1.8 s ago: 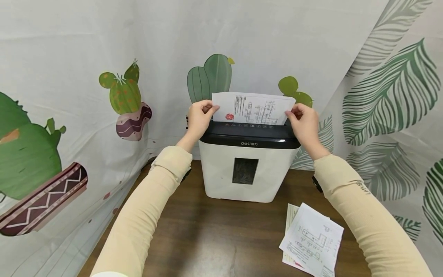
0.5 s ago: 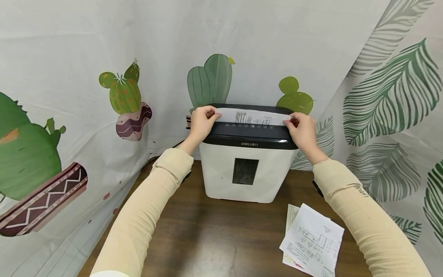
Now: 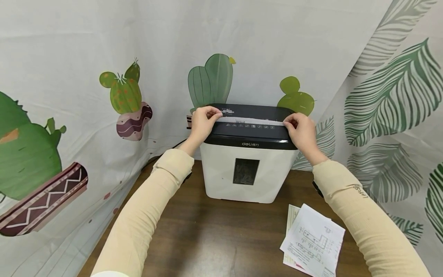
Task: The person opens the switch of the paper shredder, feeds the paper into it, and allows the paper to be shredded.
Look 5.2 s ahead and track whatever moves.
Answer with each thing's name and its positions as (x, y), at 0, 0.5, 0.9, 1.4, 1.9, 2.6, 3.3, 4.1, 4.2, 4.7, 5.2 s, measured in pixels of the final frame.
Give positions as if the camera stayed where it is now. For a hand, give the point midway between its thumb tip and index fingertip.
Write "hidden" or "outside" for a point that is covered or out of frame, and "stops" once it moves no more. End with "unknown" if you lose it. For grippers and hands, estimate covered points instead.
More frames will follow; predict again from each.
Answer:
left hand: (223, 113) (225, 114) (223, 117) (230, 133) (252, 174) (271, 211) (288, 244) (289, 251) (289, 251) (286, 246) (283, 241)
right hand: (287, 121) (291, 120) (300, 124) (315, 135) (320, 155) (332, 181) (335, 213) (325, 224) (325, 224) (330, 220) unknown

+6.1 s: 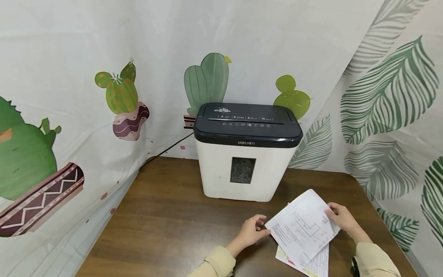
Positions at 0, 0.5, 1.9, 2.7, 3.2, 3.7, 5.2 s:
white sheet with L-shaped technical drawing: (303, 227) (288, 217) (258, 209) (251, 206) (246, 204) (247, 198) (241, 181)
left hand: (270, 225) (261, 219) (246, 212) (236, 208) (232, 205) (231, 199) (220, 184)
right hand: (328, 212) (315, 208) (286, 209) (279, 211) (276, 210) (279, 204) (278, 191)

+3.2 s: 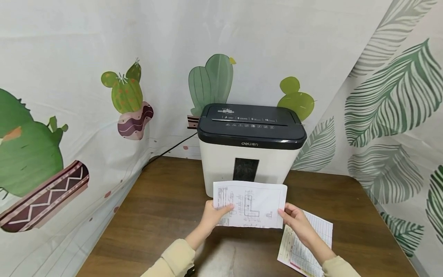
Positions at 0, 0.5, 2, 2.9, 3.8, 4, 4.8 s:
white sheet with L-shaped technical drawing: (249, 205) (250, 198) (244, 182) (251, 160) (256, 125) (256, 119) (257, 104)
left hand: (234, 206) (234, 199) (223, 184) (220, 161) (221, 126) (221, 119) (225, 102)
right hand: (278, 211) (282, 205) (281, 192) (292, 171) (298, 136) (298, 130) (296, 113)

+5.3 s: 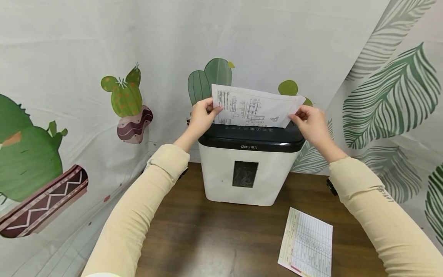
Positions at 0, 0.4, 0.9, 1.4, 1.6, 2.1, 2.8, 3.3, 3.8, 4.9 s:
white sheet with L-shaped technical drawing: (255, 107) (254, 109) (255, 110) (253, 113) (252, 114) (252, 115) (252, 115) (252, 119) (252, 123) hidden
left hand: (224, 106) (224, 108) (228, 104) (226, 108) (226, 110) (226, 111) (225, 113) (223, 117) (225, 116) (225, 121)
right hand: (293, 117) (290, 120) (292, 110) (293, 112) (292, 114) (291, 116) (291, 119) (288, 120) (285, 121) (287, 127)

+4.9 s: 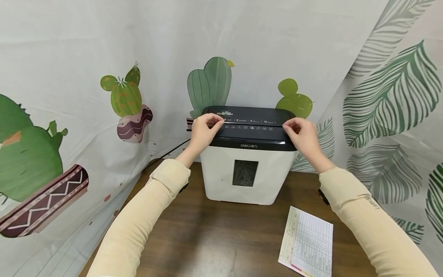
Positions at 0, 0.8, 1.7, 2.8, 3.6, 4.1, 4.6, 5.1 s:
printed table sheet with colored edges: (307, 242) (307, 242) (307, 242) (307, 242) (307, 242) (308, 242) (308, 241) (309, 227)
left hand: (225, 120) (225, 132) (235, 172) (257, 207) (290, 258) (292, 270) (286, 267) (270, 235)
right hand: (286, 126) (292, 138) (306, 164) (316, 197) (332, 227) (333, 234) (333, 227) (320, 204)

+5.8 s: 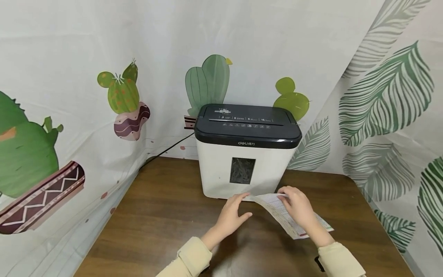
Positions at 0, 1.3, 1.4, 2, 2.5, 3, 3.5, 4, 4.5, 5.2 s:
printed table sheet with colored edges: (287, 214) (260, 210) (256, 209) (250, 206) (248, 198) (248, 197) (250, 189) (252, 179) (248, 163) (247, 143)
left hand: (253, 205) (247, 205) (244, 205) (232, 201) (231, 195) (232, 193) (233, 186) (234, 175) (228, 160) (219, 138)
right hand: (280, 197) (261, 202) (265, 202) (275, 197) (268, 201) (267, 199) (269, 192) (273, 181) (277, 170) (286, 154)

